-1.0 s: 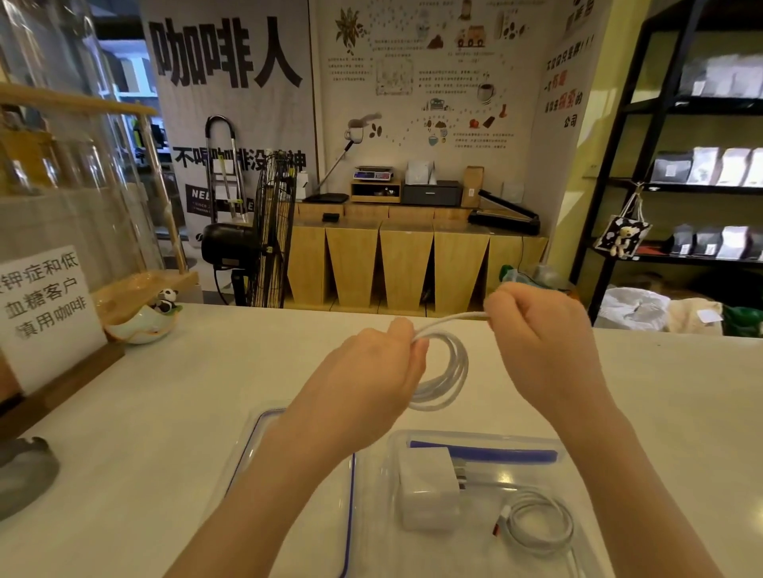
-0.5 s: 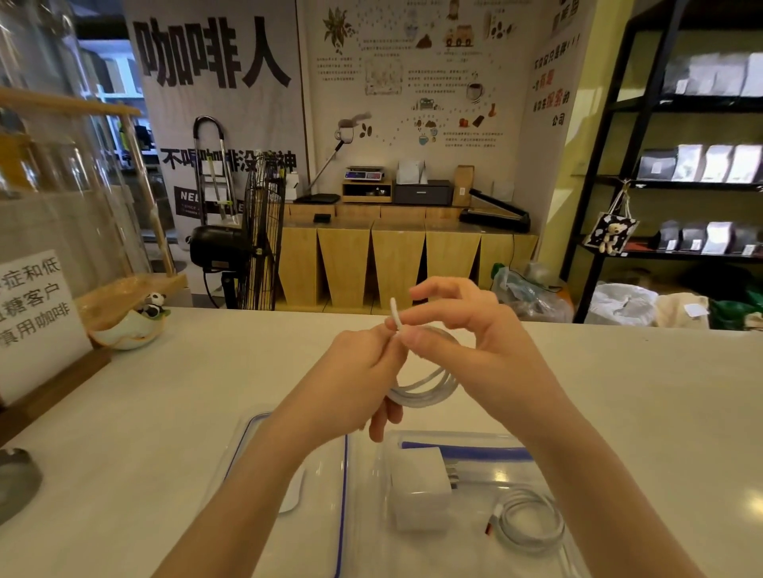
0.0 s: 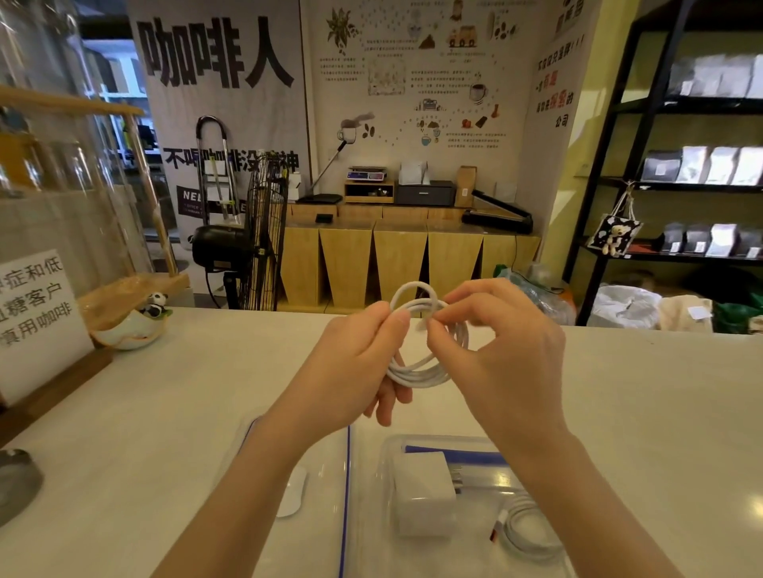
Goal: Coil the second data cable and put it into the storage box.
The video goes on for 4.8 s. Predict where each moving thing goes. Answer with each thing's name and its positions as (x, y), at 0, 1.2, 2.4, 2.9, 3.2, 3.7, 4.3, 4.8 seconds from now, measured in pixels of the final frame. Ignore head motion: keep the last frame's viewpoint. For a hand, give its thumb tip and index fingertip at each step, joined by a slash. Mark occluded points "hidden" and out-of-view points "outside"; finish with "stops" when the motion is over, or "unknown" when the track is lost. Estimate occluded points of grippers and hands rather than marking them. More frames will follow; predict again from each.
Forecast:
white data cable: (424, 346) (343, 303) (478, 509) (477, 554) (479, 556) (472, 562) (462, 553) (462, 553)
left hand: (408, 312)/(409, 351) (329, 278)/(326, 324) (475, 468)/(450, 510) (452, 528)/(432, 548) (448, 536)/(432, 517) (428, 543)/(432, 523) (436, 497)/(430, 506) (318, 457)/(315, 420)
right hand: (422, 316)/(432, 309) (417, 311)/(382, 320) (507, 494)/(492, 513) (489, 546)/(496, 565) (482, 546)/(491, 561) (475, 547)/(486, 555) (478, 517)/(496, 536) (333, 406)/(321, 395)

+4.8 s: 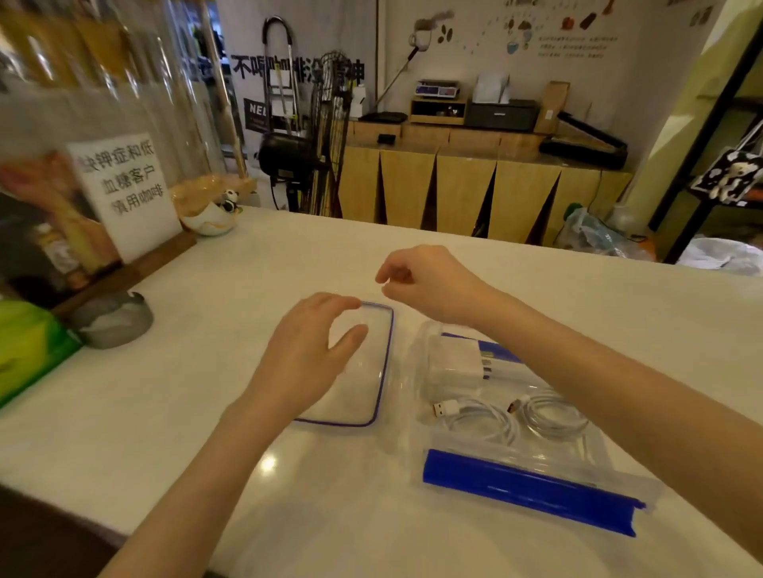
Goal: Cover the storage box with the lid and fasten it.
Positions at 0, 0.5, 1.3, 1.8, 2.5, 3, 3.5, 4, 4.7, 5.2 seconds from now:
clear plastic lid with blue rim: (343, 364) (335, 361) (476, 228) (547, 378) (534, 389) (530, 387) (523, 386) (528, 389) (529, 383) (516, 386)
left hand: (365, 319)/(365, 292) (269, 373)/(257, 371) (408, 262)/(426, 245) (496, 444)/(516, 394) (495, 465)/(502, 408) (493, 459)/(497, 407) (502, 507)/(503, 409) (510, 461)/(507, 411) (531, 340)/(528, 334) (494, 325)/(474, 339)
right hand: (381, 284)/(372, 276) (387, 291)/(383, 291) (575, 195)/(564, 191) (668, 369)/(650, 342) (658, 392)/(636, 362) (603, 468)/(567, 419) (546, 512)/(573, 420) (590, 481)/(572, 416) (551, 329)/(535, 319) (532, 318)/(528, 349)

